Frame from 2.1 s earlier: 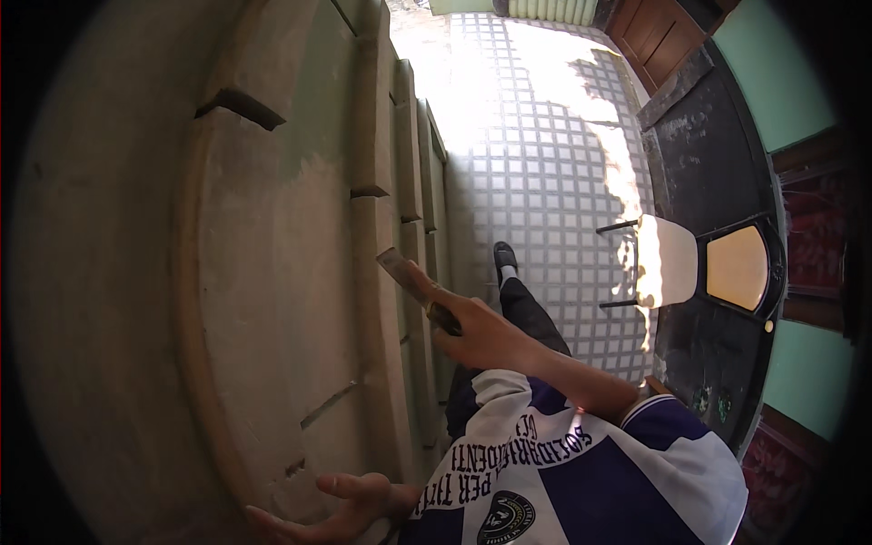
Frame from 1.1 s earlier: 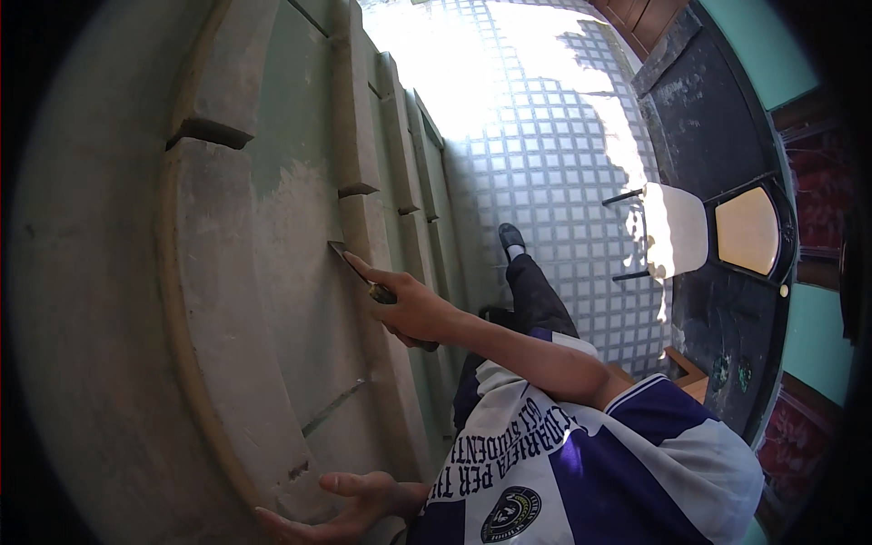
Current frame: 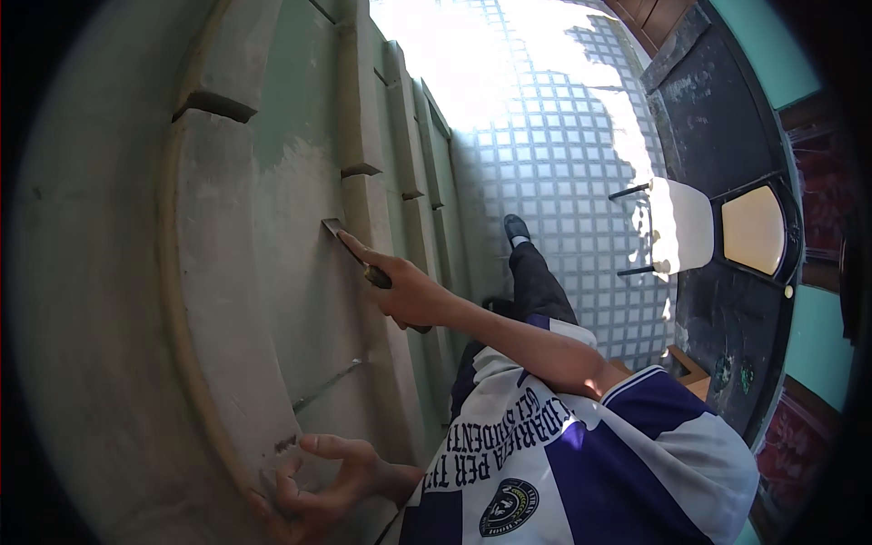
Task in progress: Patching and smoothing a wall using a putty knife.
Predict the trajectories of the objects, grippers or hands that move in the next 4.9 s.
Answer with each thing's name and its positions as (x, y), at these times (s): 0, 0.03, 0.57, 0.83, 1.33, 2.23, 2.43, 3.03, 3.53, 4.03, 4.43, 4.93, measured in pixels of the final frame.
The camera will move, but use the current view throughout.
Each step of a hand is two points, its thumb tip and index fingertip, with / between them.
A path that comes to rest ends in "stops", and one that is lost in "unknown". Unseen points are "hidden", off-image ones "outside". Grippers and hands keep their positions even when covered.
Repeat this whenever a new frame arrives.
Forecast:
putty knife with dark handle: (375, 274) (375, 276) (366, 277) (333, 248) (326, 237) (318, 246) (319, 210) (437, 195) (475, 295) (455, 267) (484, 223) (331, 66)
left hand: (300, 439)/(280, 468) (297, 438)/(284, 468) (300, 442)/(290, 462) (301, 444)/(290, 467) (300, 436)/(288, 467) (296, 434)/(293, 463) (299, 437)/(299, 463) (315, 445)/(310, 469) (500, 283)/(473, 262) (419, 295)/(419, 280) (456, 205)/(457, 192) (235, 425)/(203, 443)
right hand: (386, 296)/(348, 235) (385, 298)/(347, 236) (349, 291)/(332, 228) (308, 244)/(293, 200) (310, 226)/(288, 196) (293, 223)/(273, 190) (297, 193)/(281, 166) (419, 178)/(409, 176) (434, 269)/(418, 265) (452, 280)/(441, 273) (477, 243)/(459, 239) (306, 95)/(331, 93)

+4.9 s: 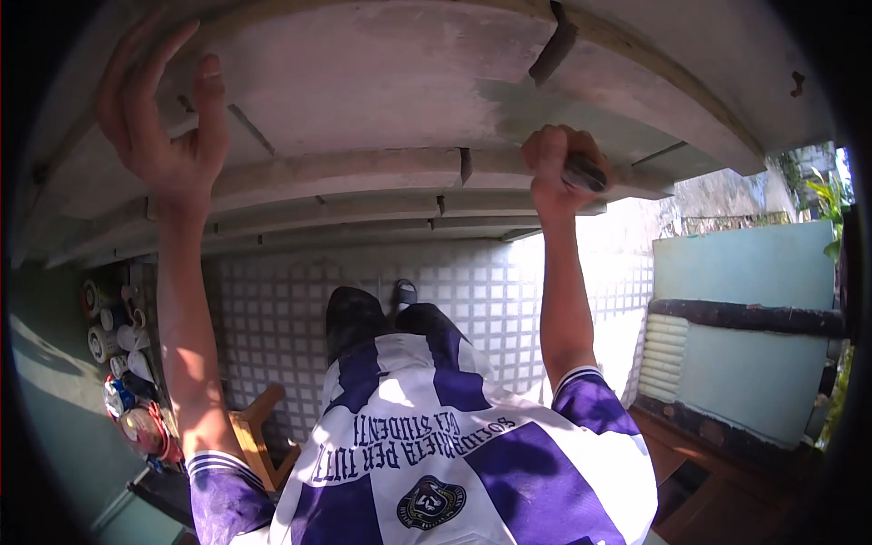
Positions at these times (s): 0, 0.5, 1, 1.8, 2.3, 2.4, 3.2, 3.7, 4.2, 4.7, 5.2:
putty knife with dark handle: (572, 169) (534, 139) (538, 138) (536, 144) (549, 152) (562, 160) (544, 148) (553, 153) (573, 157) (593, 164) (592, 158)
left hand: (200, 61)/(178, 35) (166, 37)/(151, 67) (162, 39)/(152, 70) (136, 65)/(131, 90) (144, 50)/(141, 82) (137, 60)/(136, 91) (138, 59)/(136, 93) (136, 58)/(138, 91) (140, 53)/(140, 88) stops
right hand: (545, 140)/(544, 162) (531, 103)/(538, 138) (538, 109)/(539, 140) (526, 150)/(546, 158) (544, 144)/(561, 158) (552, 147)/(566, 159) (534, 142)/(555, 155) (549, 151)/(565, 160) (577, 157)/(581, 166) (588, 163)/(593, 171) (600, 159)/(589, 164)

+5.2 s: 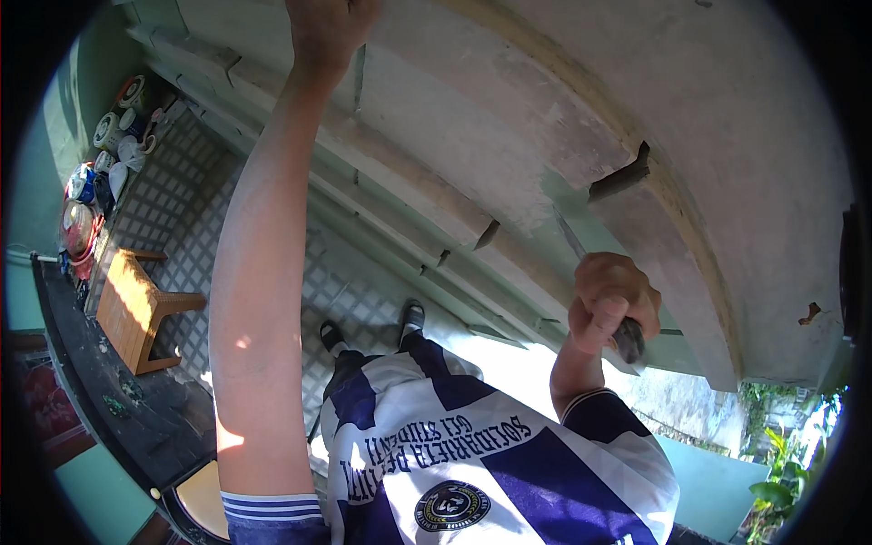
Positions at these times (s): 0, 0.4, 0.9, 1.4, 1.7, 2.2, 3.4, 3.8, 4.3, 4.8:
putty knife with dark handle: (599, 289) (598, 282) (526, 320) (438, 303) (501, 292) (472, 272) (549, 294) (565, 302) (551, 301) (463, 227)
left hand: outside outside outside outside outside (330, 17)/outside outside/(374, 2) (394, 7)/(397, 8) (385, 26)/(408, 20) (350, 31)/(394, 17)
right hand: (607, 291)/(593, 296) (611, 278)/(596, 290) (522, 291)/(521, 317) (464, 285)/(457, 295) (524, 326)/(511, 313) (454, 275)/(470, 284) (548, 285)/(579, 304) (556, 293)/(597, 311) (553, 284)/(587, 297) (474, 218)/(508, 231)

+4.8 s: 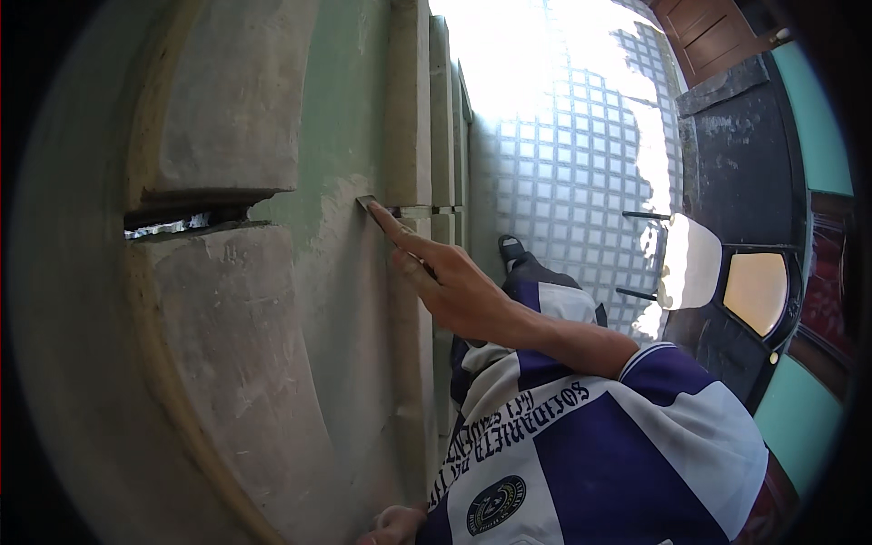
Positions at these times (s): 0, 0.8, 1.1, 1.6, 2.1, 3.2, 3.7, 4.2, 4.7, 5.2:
putty knife with dark handle: (418, 259) (402, 270) (395, 240) (416, 279) (415, 250) (396, 222) (409, 256) (411, 261) (409, 278) (406, 254)
left hand: (365, 532)/(313, 505) (465, 536)/(421, 525) (472, 437)/(459, 431) (477, 380)/(477, 366) (487, 382)/(488, 375) (486, 375)/(486, 371) (487, 370)/(486, 364) (470, 348)/(467, 342) stops
right hand: (400, 257)/(381, 205) (372, 258)/(346, 200) (373, 241)/(351, 190) (393, 258)/(367, 207) (398, 234)/(379, 190) (371, 214)/(353, 166) (373, 237)/(351, 189) (380, 248)/(355, 205) (377, 250)/(356, 205) (380, 241)/(362, 199)

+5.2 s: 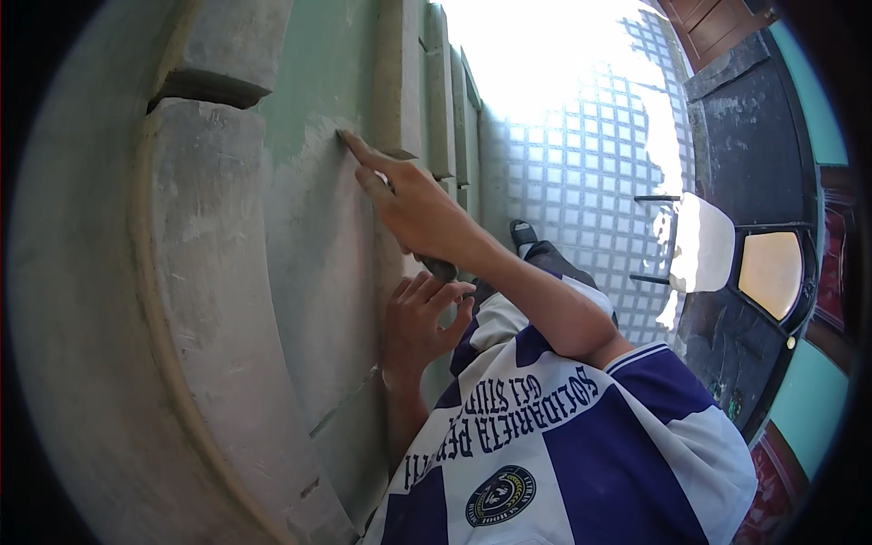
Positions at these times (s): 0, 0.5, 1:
putty knife with dark handle: (392, 199) (394, 212) (461, 265)
right hand: (365, 183)/(352, 151) (368, 197)/(370, 158) (425, 228)/(426, 191)

